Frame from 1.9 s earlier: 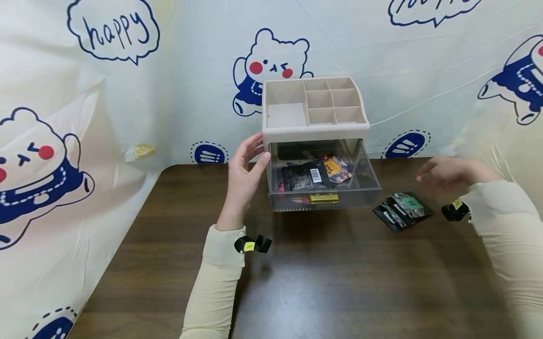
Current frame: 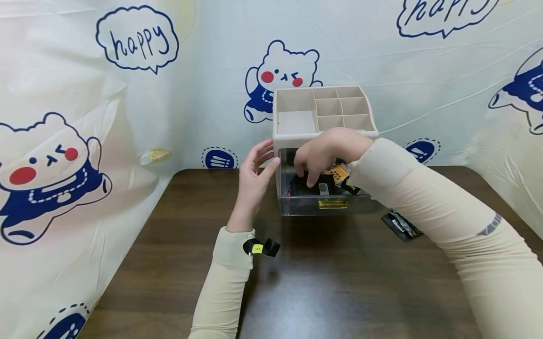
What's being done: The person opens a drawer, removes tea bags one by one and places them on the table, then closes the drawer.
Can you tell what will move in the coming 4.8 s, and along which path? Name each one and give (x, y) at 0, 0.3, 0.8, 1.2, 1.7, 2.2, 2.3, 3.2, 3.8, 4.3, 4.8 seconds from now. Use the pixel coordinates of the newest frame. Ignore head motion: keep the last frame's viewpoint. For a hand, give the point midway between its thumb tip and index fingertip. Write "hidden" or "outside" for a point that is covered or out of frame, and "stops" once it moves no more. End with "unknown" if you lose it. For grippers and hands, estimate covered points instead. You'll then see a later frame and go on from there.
black tea bag with barcode: (312, 186) (312, 186) (314, 182) (320, 171) (374, 139) (419, 159) (425, 182) (436, 221) stops
right hand: (297, 182) (297, 182) (302, 172) (312, 153) (375, 122) (420, 156) (427, 178) (418, 185) (369, 136) (316, 141) (296, 165)

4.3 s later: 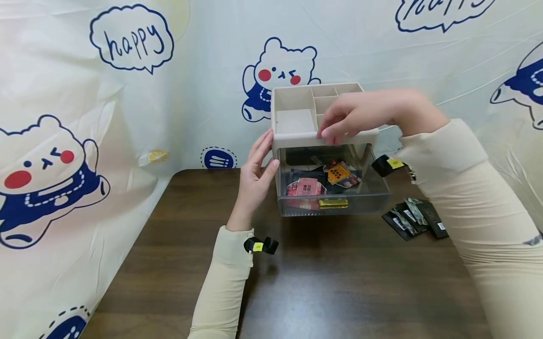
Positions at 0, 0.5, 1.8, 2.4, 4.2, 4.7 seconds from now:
pink-label tea bag: (306, 186) (306, 186) (304, 177) (331, 142) (415, 209) (415, 209)
right hand: (314, 139) (294, 164) (294, 163) (326, 123) (433, 177) (381, 125)

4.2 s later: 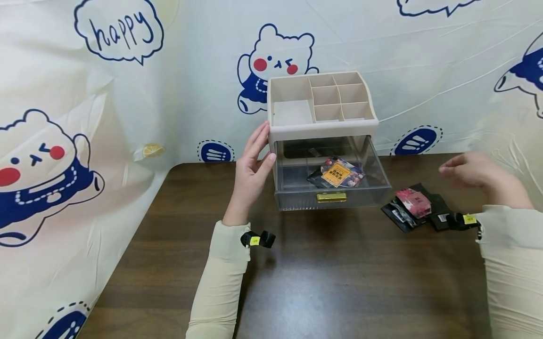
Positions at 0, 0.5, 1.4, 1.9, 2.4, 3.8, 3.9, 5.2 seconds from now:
orange-label tea bag: (337, 174) (337, 174) (337, 174) (333, 180) (333, 182) (335, 175) (334, 172) (432, 185)
right hand: (434, 170) (381, 117) (301, 168) (314, 175) (313, 180) (306, 168) (306, 165) (423, 164)

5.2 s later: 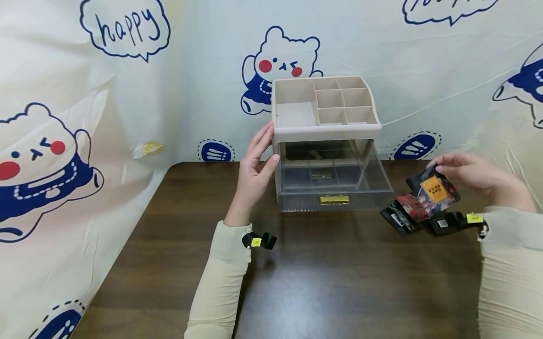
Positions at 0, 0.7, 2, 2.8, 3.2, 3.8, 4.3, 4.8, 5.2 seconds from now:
orange-label tea bag: (434, 189) (426, 212) stops
clear drawer with gold handle: (333, 188) (333, 188) hidden (327, 166) (327, 168) (326, 165) (323, 156) (320, 153) (326, 156)
beige desktop drawer organizer: (326, 133) (326, 133) (326, 133) (324, 132) (315, 136) (315, 133) (314, 133) (317, 134) (325, 137)

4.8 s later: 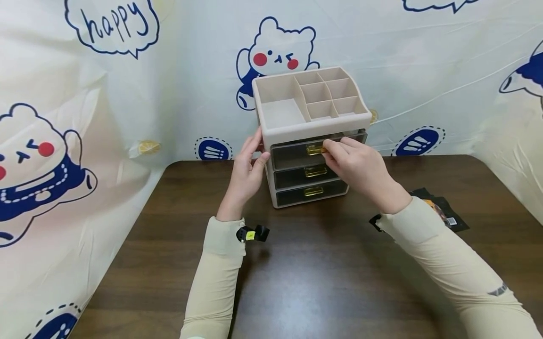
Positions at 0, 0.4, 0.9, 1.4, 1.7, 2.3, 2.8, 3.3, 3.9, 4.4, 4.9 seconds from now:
clear drawer with gold handle: (316, 172) (316, 172) (317, 173) (318, 172) (319, 177) (327, 199) (329, 205) stops
right hand: (318, 151) (322, 155) (316, 172) (319, 169) (323, 177) (329, 207) (330, 219) unknown

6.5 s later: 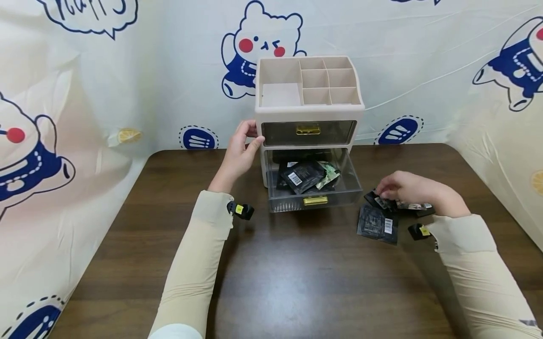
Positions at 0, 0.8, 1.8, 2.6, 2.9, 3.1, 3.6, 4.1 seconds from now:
black tea bag with barcode: (304, 176) (304, 176) (308, 181) (314, 181) (314, 179) (313, 178) (333, 158) (391, 176)
right hand: (372, 194) (305, 154) (295, 175) (305, 167) (308, 161) (308, 164) (332, 149) (390, 170)

